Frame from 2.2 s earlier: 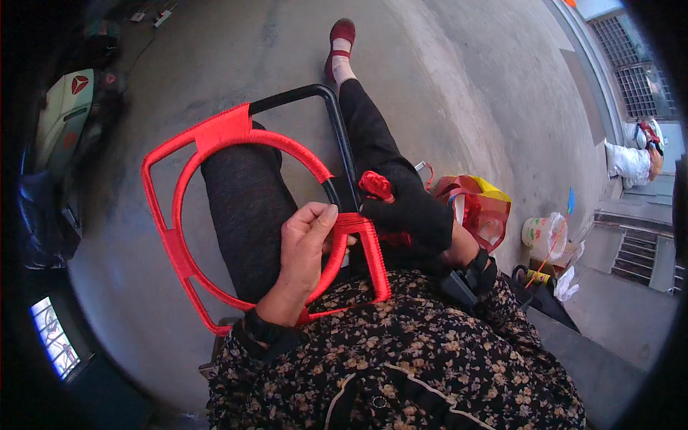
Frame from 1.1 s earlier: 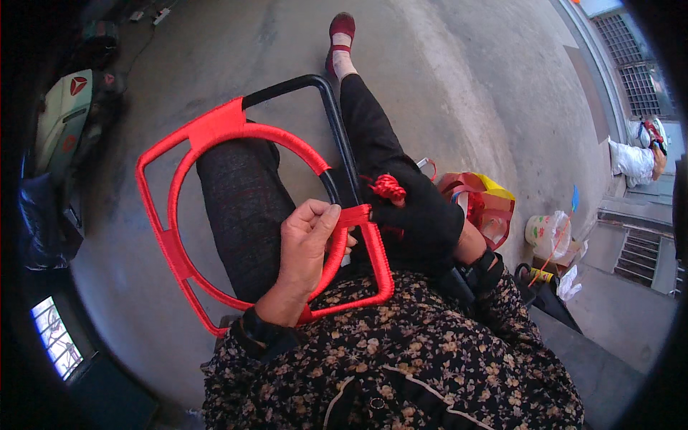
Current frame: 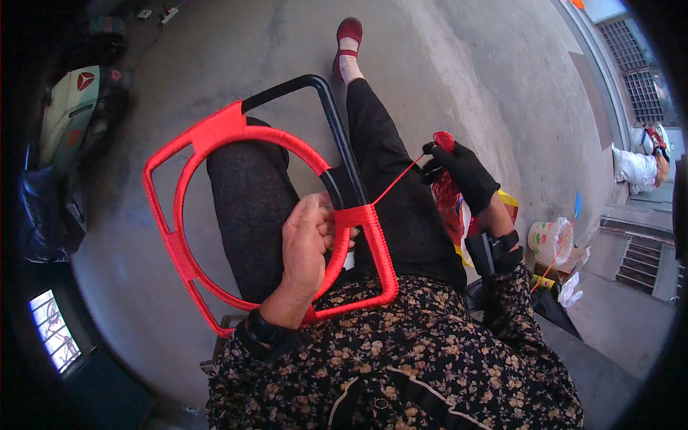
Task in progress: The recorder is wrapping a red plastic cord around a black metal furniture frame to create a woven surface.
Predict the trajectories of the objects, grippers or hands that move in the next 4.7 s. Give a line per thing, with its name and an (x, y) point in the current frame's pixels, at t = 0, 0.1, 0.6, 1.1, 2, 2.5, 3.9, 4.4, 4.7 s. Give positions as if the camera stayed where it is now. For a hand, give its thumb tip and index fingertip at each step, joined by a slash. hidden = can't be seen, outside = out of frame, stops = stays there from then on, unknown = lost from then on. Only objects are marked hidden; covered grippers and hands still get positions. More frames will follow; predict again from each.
bundle of red plastic cord: (444, 161) (445, 159) (290, 193) (368, 181) (447, 178) (416, 196) (476, 172) (405, 191) (419, 189)
left hand: (309, 196)/(334, 199) (304, 194)/(332, 196) (302, 196)/(317, 185) (318, 194)/(337, 199) (332, 206)/(336, 203) (336, 207)/(337, 207) (331, 205)/(331, 203) (332, 198)/(339, 199) (325, 195)/(331, 198)
right hand: (431, 151)/(428, 151) (436, 150)/(439, 144) (363, 199)/(351, 174) (390, 223)/(378, 208) (430, 186)/(416, 175) (401, 214)/(395, 183) (473, 167)/(467, 153) (409, 213)/(398, 190) (414, 185)/(406, 171)

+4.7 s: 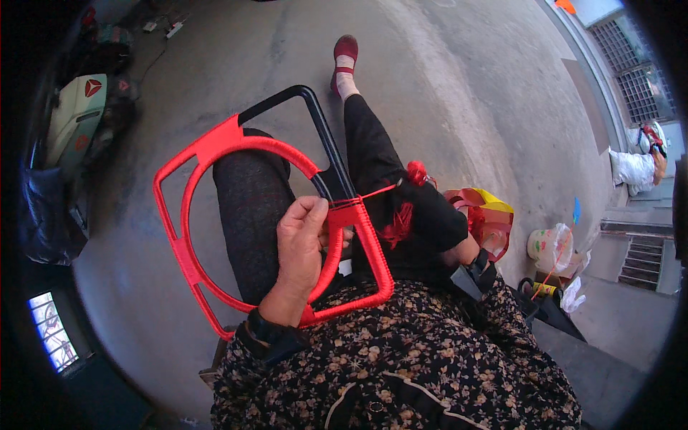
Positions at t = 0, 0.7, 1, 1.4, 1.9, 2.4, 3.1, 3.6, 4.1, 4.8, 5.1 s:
bundle of red plastic cord: (410, 197) (416, 144) (311, 190) (306, 180) (408, 179) (463, 171) (399, 223) (376, 221) (500, 176) (316, 214) (316, 209)
left hand: (320, 202)/(326, 206) (311, 200)/(328, 205) (304, 204)/(314, 196) (316, 204)/(327, 198) (310, 203)/(325, 198) (329, 213)/(326, 201) (329, 209)/(324, 208) (331, 209)/(326, 207) (327, 211)/(326, 219) (323, 212)/(322, 205) (324, 225)/(320, 213)
right hand: (405, 192)/(398, 180) (408, 153)/(410, 140) (353, 199)/(349, 173) (391, 233)/(382, 212) (422, 186)/(416, 161) (467, 183)/(452, 162) (390, 235)/(379, 212) (367, 226)/(366, 202) (497, 162)/(490, 159) (360, 193)/(358, 161) (337, 215)/(314, 189)

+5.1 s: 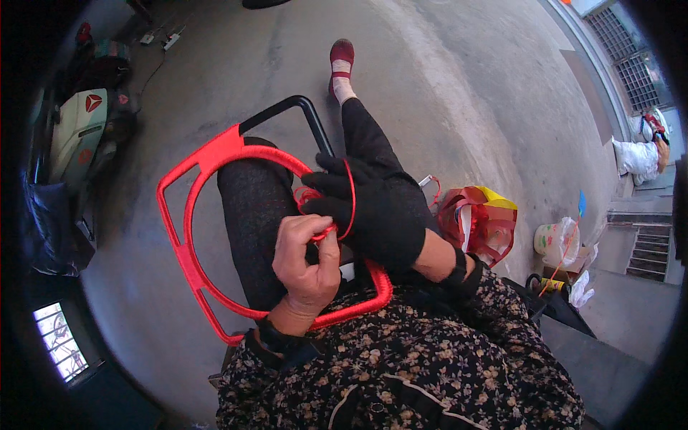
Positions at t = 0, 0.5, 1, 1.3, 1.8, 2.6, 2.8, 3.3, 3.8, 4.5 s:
bundle of red plastic cord: (315, 214) (496, 159) (377, 204) (405, 190) (412, 181) (307, 186) (393, 171) (444, 171) (388, 192) (314, 217)
left hand: (323, 230)/(318, 218) (329, 207)/(327, 206) (319, 210)/(323, 209) (322, 208)/(329, 213) (324, 209)/(331, 214) (320, 209)/(327, 200) (317, 204)/(328, 202) (324, 208)/(325, 204) (330, 208)/(332, 211) (313, 211)/(313, 203)
right hand: (336, 219)/(312, 194) (500, 148)/(496, 149) (372, 209)/(369, 204) (407, 158)/(391, 159) (402, 166)/(404, 166) (380, 220)/(367, 200) (406, 191)/(398, 176) (446, 178)/(440, 166) (377, 220)/(376, 196) (370, 190)/(366, 166)

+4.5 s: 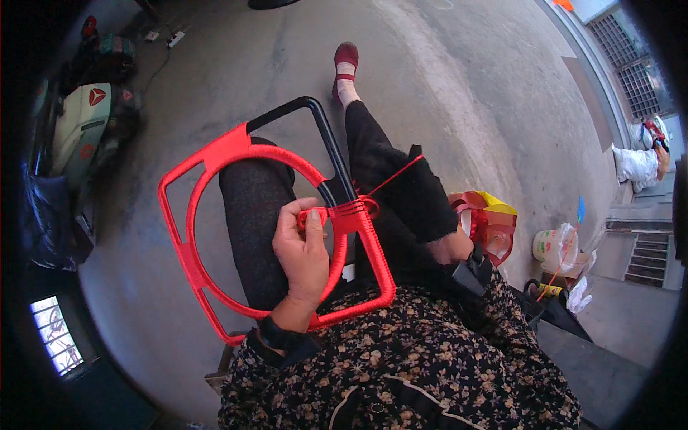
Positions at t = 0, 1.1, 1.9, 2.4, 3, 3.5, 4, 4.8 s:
black metal frame partly wrapped in red cord: (272, 219) (270, 220) (273, 224) (275, 219) (258, 231) (265, 221) (261, 219) (257, 224)
bundle of red plastic cord: (315, 218) (458, 166) (381, 198) (393, 201) (435, 197) (469, 197) (325, 190) (402, 182)
left hand: (314, 212)/(315, 205) (320, 203)/(332, 208) (330, 212)/(336, 219) (337, 215)/(342, 225) (314, 233)/(322, 240) (331, 227)/(334, 235) (308, 217)/(318, 203) (320, 221)/(324, 213)
right hand: (371, 193)/(367, 169) (456, 165)/(449, 160) (365, 214)/(368, 207) (381, 208)/(378, 200) (414, 205)/(419, 197) (492, 171)/(481, 166) (371, 214)/(368, 187) (435, 186)/(425, 173)

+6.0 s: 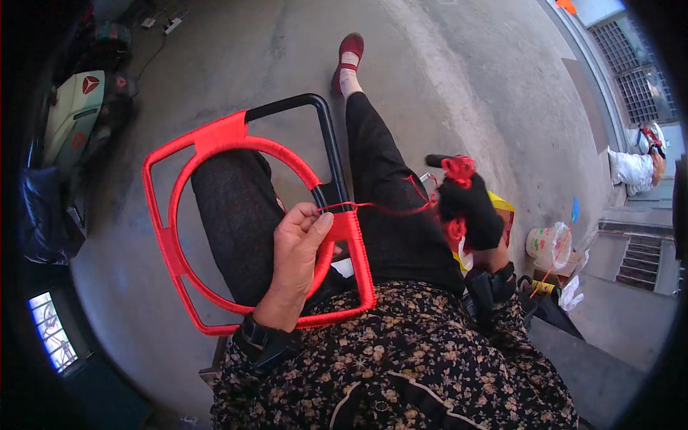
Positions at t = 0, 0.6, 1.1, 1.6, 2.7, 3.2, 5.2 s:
black metal frame partly wrapped in red cord: (255, 217) (254, 207) (251, 208) (260, 204) (259, 206) (261, 206) (257, 212)
bundle of red plastic cord: (457, 191) (389, 203) (468, 186) (479, 189) (305, 213) (311, 213) (311, 213)
left hand: (326, 213)/(324, 212) (321, 204)/(323, 210) (301, 202)/(306, 204) (303, 202)/(305, 196) (276, 202)/(297, 191) (294, 209)/(311, 192) (294, 213)/(301, 193)
right hand: (446, 182)/(434, 176) (373, 208)/(372, 196) (472, 178)/(458, 163) (498, 168)/(470, 155) (400, 207)/(396, 192) (364, 228)/(360, 210) (509, 182)/(505, 174)

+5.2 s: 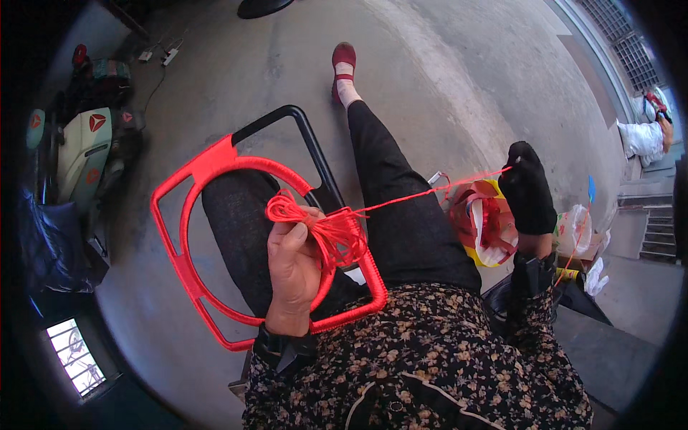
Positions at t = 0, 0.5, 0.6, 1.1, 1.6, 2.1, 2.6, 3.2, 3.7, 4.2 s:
bundle of red plastic cord: (315, 226) (318, 222) (318, 222) (317, 221) (322, 221) (321, 224) (318, 224) (314, 223) (319, 213) (334, 213)
left hand: (299, 227)/(304, 208) (300, 224)/(309, 204) (302, 226)/(312, 205) (311, 231)/(320, 208) (314, 228)/(318, 204) (316, 232)/(319, 205) (320, 234)/(326, 209) (298, 224)/(316, 210) (310, 211)/(317, 192) (325, 216)/(331, 201)
right hand: (512, 171)/(507, 164) (446, 191)/(442, 179) (429, 186)/(424, 173) (367, 232)/(361, 219) (372, 232)/(369, 215) (380, 234)/(372, 224) (361, 231)/(356, 217) (426, 174)/(414, 167) (460, 168)/(453, 159) (365, 218)/(353, 208)

